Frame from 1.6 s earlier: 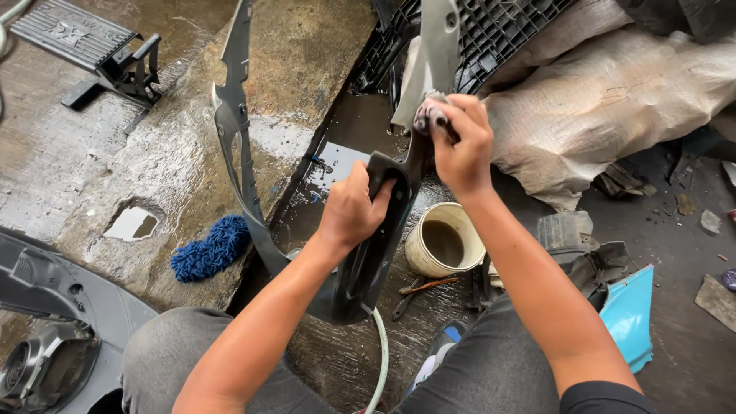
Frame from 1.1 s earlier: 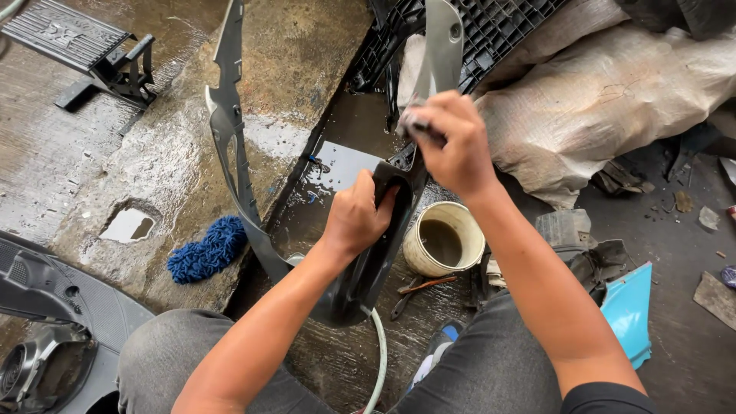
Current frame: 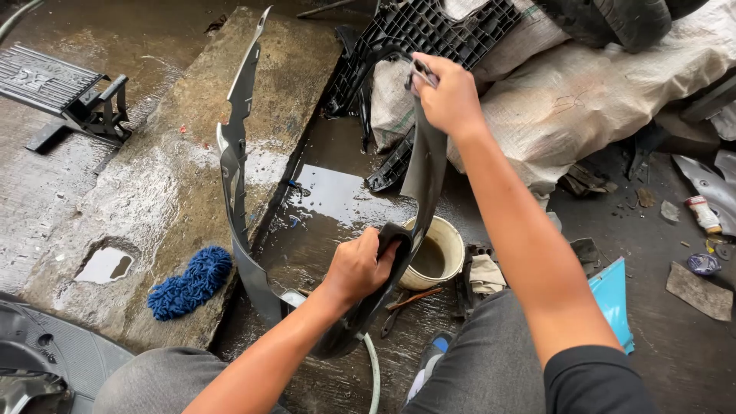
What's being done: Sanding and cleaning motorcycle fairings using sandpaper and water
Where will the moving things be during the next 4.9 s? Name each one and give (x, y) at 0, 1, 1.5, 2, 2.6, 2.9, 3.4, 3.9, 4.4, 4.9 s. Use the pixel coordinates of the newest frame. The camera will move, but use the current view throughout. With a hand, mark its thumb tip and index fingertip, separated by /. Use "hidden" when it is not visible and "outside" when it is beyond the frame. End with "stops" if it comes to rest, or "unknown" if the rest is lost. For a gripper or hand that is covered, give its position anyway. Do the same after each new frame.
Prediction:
gray U-shaped plastic fairing: (333, 316) (329, 289) (334, 299) (334, 293) (299, 239) (277, 198) (282, 249) (305, 278) (297, 291) (314, 291)
crumpled pinkish sanding cloth: (419, 76) (390, 188) (425, 103) (403, 156) (367, 160) (350, 166) (443, 155) (461, 184) (459, 194) (468, 242)
left hand: (396, 244)/(384, 243) (361, 191)/(339, 204) (373, 214)/(352, 218) (368, 183)/(346, 190) (357, 248)/(330, 204) (328, 233)/(282, 195) (183, 227)/(177, 209) (216, 271)/(218, 259) (209, 244)/(213, 241) (290, 284)/(285, 253)
right hand: (420, 80)/(416, 56) (385, 198)/(403, 162) (425, 105)/(418, 93) (392, 168)/(416, 138) (358, 158)/(359, 151) (343, 161)/(342, 167) (436, 149)/(431, 141) (456, 179)/(449, 170) (454, 195)/(450, 198) (463, 239)/(453, 238)

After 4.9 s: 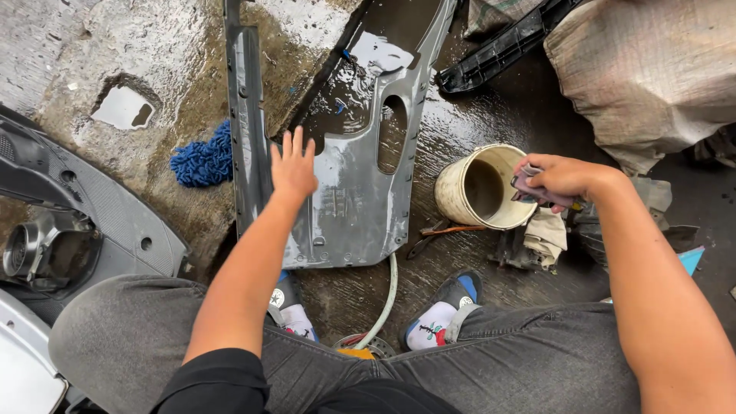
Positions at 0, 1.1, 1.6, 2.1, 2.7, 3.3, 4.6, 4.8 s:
gray U-shaped plastic fairing: (333, 190) (355, 171) (347, 165) (353, 174) (337, 183) (333, 189) (336, 184) (336, 182)
crumpled pinkish sanding cloth: (535, 186) hidden (476, 159) (422, 142) (324, 171) (335, 143) (352, 149) (363, 137)
left hand: (308, 175)/(309, 138) (305, 212)/(316, 158) (301, 218)/(297, 162) (307, 199)/(312, 171) (306, 214)/(308, 178) (299, 226)/(308, 175) (305, 223)/(315, 175) (304, 222)/(314, 174)
right hand: (531, 181)/(517, 176) (467, 182)/(465, 159) (471, 170)/(468, 160) (426, 146)/(418, 139) (327, 192)/(320, 175) (332, 163)/(331, 137) (349, 166)/(350, 142) (358, 148)/(367, 128)

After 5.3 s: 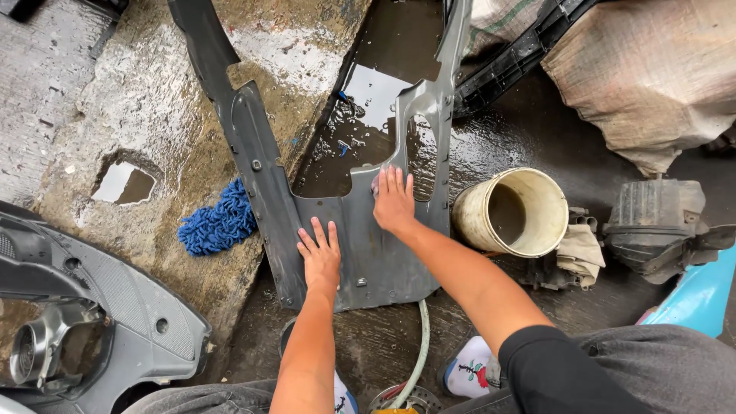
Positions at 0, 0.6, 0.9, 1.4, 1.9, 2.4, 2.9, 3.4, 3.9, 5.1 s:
crumpled pinkish sanding cloth: (381, 182) (388, 170) (385, 185) (366, 206) (358, 224) (370, 231) stops
pale green water hose: (423, 351) (423, 351) (423, 351) (423, 351) (423, 351) (426, 343) (433, 358) (463, 337) (496, 323) (490, 340)
left hand: (325, 274)/(329, 224) (325, 276)/(329, 224) (325, 276)/(329, 222) (322, 273)/(326, 222) (321, 270)/(324, 219) (328, 274)/(327, 226) (358, 288)/(338, 247) (359, 284)/(334, 250) (360, 265)/(343, 245) (423, 218)/(427, 219)
right hand: (379, 197)/(384, 172) (387, 185)/(387, 160) (387, 203)/(383, 178) (368, 225)/(362, 200) (371, 246)/(364, 224) (419, 291)/(428, 282) (419, 292)/(427, 289) (456, 292)/(465, 293) (481, 302)/(483, 306) (471, 297)/(458, 312)

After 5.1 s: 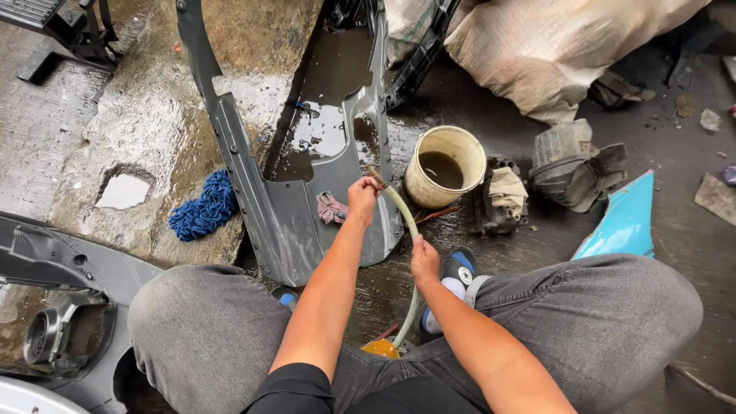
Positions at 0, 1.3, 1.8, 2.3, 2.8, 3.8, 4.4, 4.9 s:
crumpled pinkish sanding cloth: (331, 208) (328, 201) (329, 213) (327, 235) (330, 239) (341, 236) (339, 247) (330, 251)
pale green water hose: (414, 236) (424, 249) stops
left hand: (375, 183)/(378, 182) (315, 261)/(305, 211) stops
right hand: (418, 236)/(412, 255) (333, 214)/(324, 198) (339, 223)/(324, 212) (337, 240)/(324, 240) (338, 242)/(323, 243) (344, 239)/(337, 242) (347, 255)/(337, 254) (331, 253)/(325, 254)

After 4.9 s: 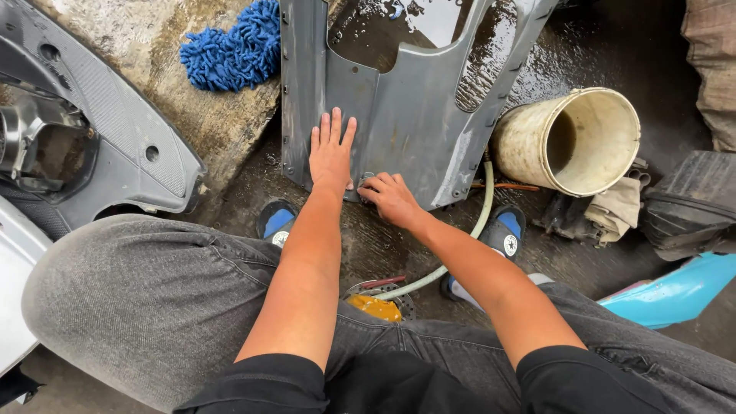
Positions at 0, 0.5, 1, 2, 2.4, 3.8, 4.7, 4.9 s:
gray U-shaped plastic fairing: (379, 103) (377, 105) (382, 109) (372, 108) (374, 108) (381, 107) (375, 120) (371, 121)
crumpled pinkish sanding cloth: (366, 190) (349, 186) (373, 191) (390, 138) (386, 140) (418, 128) (389, 67) (385, 107)
left hand: (346, 187)/(350, 120) (335, 170)/(348, 118) (333, 171)/(349, 126) (341, 165)/(347, 123) (337, 173)/(347, 121) (346, 196)/(350, 124) (339, 181)/(351, 127) (338, 179)/(350, 128)
right hand: (366, 194)/(359, 191) (347, 191)/(346, 193) (377, 194)/(371, 189) (389, 149)/(383, 143) (389, 147)/(382, 143) (402, 146)/(427, 119) (387, 87)/(393, 55) (386, 129)/(386, 98)

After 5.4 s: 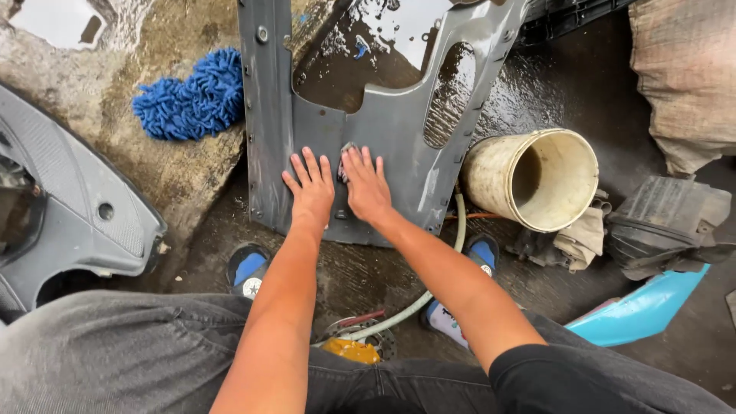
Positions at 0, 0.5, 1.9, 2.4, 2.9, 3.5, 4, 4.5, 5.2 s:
gray U-shaped plastic fairing: (345, 144) (355, 145) (365, 156) (368, 155) (366, 157) (363, 155) (368, 155) (369, 158) (372, 143)
crumpled pinkish sanding cloth: (347, 159) (364, 221) (427, 192) (434, 183) (417, 170) (408, 215) (397, 244) (395, 253) (422, 230)
left hand: (311, 207)/(321, 157) (318, 226)/(326, 156) (321, 226)/(332, 163) (321, 229)/(333, 165) (320, 228)/(332, 165) (318, 217)/(331, 163) (323, 216)/(333, 161) (320, 215)/(334, 161) (325, 221)/(336, 155)
right hand: (352, 180)/(345, 153) (380, 236)/(358, 219) (426, 205)/(435, 183) (430, 201)/(441, 174) (410, 185)/(427, 158) (413, 234)/(407, 206) (414, 258)/(392, 244) (411, 266)/(389, 252) (430, 236)/(418, 227)

